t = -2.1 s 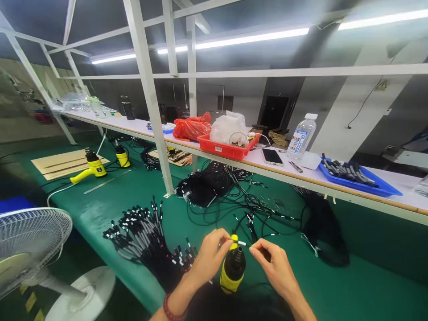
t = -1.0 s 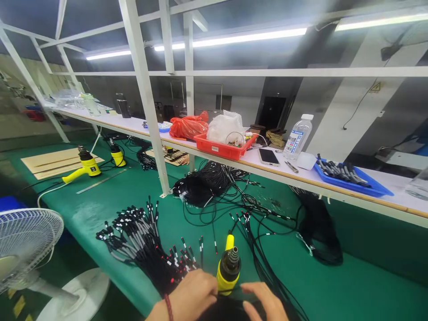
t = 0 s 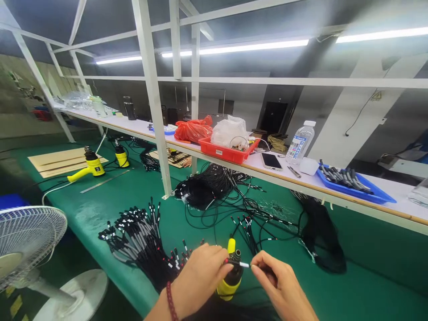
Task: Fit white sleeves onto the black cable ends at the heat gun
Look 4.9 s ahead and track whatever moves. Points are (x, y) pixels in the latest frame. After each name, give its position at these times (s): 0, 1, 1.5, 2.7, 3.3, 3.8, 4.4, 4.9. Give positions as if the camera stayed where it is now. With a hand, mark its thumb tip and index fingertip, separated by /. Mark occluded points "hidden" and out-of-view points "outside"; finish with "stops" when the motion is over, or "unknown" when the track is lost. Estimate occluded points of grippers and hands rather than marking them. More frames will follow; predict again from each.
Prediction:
black cable with white sleeve: (245, 265) (242, 252) (242, 252) (240, 252) (241, 253) hidden hidden hidden
black cable with white sleeve: hidden hidden hidden hidden hidden hidden (224, 302) (242, 292)
left hand: (231, 264)/(227, 270) (229, 246)/(227, 255) (230, 242)/(226, 260) (229, 241)/(225, 260) (229, 243)/(227, 259) (210, 275)/(216, 267) (221, 302)/(216, 304) (237, 291)/(237, 299)
right hand: (252, 265)/(257, 280) (246, 251)/(250, 263) (248, 250)/(248, 261) (249, 252)/(246, 261) (250, 253)/(250, 265) (272, 257)/(276, 249) outside/(236, 299) (251, 299)/(255, 307)

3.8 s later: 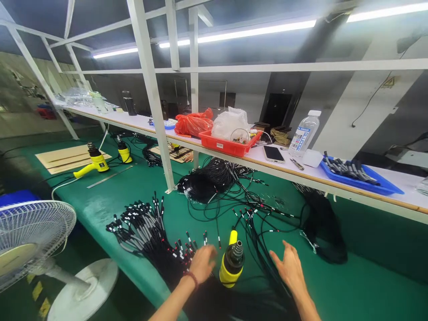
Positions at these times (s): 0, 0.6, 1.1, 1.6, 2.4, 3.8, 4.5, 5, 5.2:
black cable with white sleeve: hidden (225, 288) (242, 280) (245, 248) (242, 242) (242, 241) (256, 230) hidden hidden
left hand: (212, 263)/(218, 256) (223, 288)/(218, 289) (238, 278)/(237, 286) (234, 246)/(226, 255) (230, 238)/(230, 244) (230, 236)/(230, 245) (222, 231)/(224, 240) unknown
right hand: (273, 247)/(277, 239) (237, 305)/(238, 286) (251, 285)/(255, 293) (249, 247)/(255, 260) (246, 241)/(250, 251) (251, 243)/(249, 247) (262, 234)/(259, 235) (271, 261)/(271, 254) (278, 265)/(276, 258)

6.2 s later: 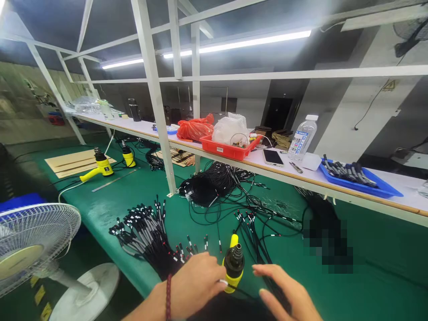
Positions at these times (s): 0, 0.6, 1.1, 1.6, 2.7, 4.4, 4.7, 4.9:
black cable with white sleeve: (231, 286) (245, 261) (242, 246) (242, 244) (242, 246) (259, 226) hidden hidden
left hand: (223, 283)/(219, 286) (233, 258)/(229, 270) (232, 241)/(228, 255) (231, 242)/(229, 247) (230, 238)/(228, 253) (220, 236)/(223, 233) (205, 277)/(211, 273) (205, 281)/(208, 281)
right hand: (263, 289)/(255, 273) (252, 260)/(258, 276) (247, 245)/(252, 255) (248, 244)/(250, 253) (251, 245)/(248, 252) (264, 235)/(263, 232) (272, 252)/(275, 245) (276, 259)/(276, 252)

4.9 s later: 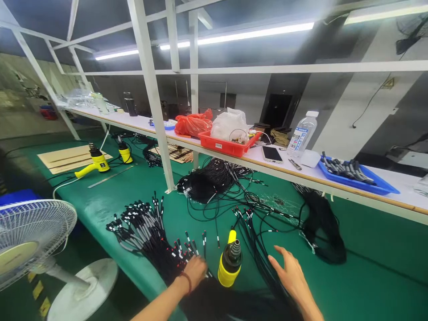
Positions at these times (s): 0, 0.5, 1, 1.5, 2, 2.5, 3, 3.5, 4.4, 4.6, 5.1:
black cable with white sleeve: (207, 272) (210, 275) (243, 271) (243, 250) (239, 243) (239, 243) (239, 242) (238, 242) (240, 244) (239, 241) (241, 239)
left hand: (203, 276)/(206, 277) (203, 277)/(199, 283) (237, 266)/(235, 281) (230, 242)/(224, 260) (229, 239)/(224, 248) (227, 236)/(225, 250) (229, 240)/(227, 246) (229, 239)/(226, 245) (228, 235)/(225, 252) (229, 237)/(226, 243) (225, 232)/(225, 237)
right hand: (273, 255)/(274, 248) (280, 266)/(275, 255) (250, 271)/(254, 285) (248, 248)/(257, 261) (243, 241)/(252, 251) (246, 243)/(249, 253) (247, 243)/(248, 250) (247, 242)/(248, 250) (248, 242)/(247, 253) (248, 242)/(247, 250) (249, 239)/(248, 249)

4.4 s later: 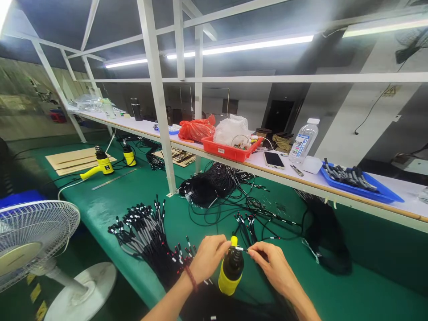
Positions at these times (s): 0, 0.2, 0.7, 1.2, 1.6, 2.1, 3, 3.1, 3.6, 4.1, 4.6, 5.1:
black cable with white sleeve: (241, 250) (241, 246) (243, 244) (265, 234) hidden hidden hidden hidden hidden hidden hidden hidden
black cable with white sleeve: hidden hidden hidden (209, 311) (206, 290) (231, 299) (243, 255) (243, 251) (241, 247) stops
left hand: (230, 240)/(226, 257) (231, 242)/(228, 248) (227, 236)/(227, 242) outside/(208, 311) (201, 293)/(205, 296) (228, 298)/(229, 304) (231, 249)/(227, 263) (230, 246)/(227, 259) (230, 245)/(229, 249) (229, 238)/(226, 255) (229, 241)/(229, 251) (229, 243)/(229, 249)
right hand: (250, 248)/(249, 258) (250, 247)/(248, 255) (251, 245)/(250, 255) (268, 237)/(263, 242) (273, 249)/(272, 246) (244, 306)/(236, 297) (249, 251)/(257, 264) (248, 248)/(255, 260) (247, 247)/(251, 256) (250, 247)/(252, 257) (249, 248)/(250, 254) (250, 248)/(248, 255)

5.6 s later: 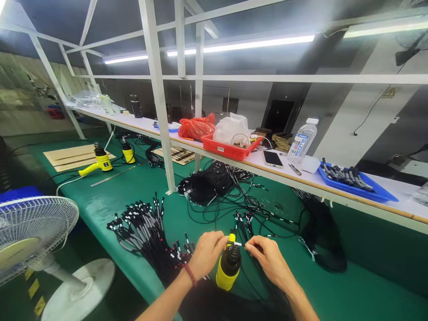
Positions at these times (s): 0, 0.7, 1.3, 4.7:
left hand: (227, 236)/(224, 251) (227, 237)/(226, 247) (226, 237)/(224, 246) (215, 290)/(219, 291)
right hand: (247, 242)/(247, 254) (248, 245)/(246, 252) (246, 245)/(246, 254) (244, 288)/(251, 303)

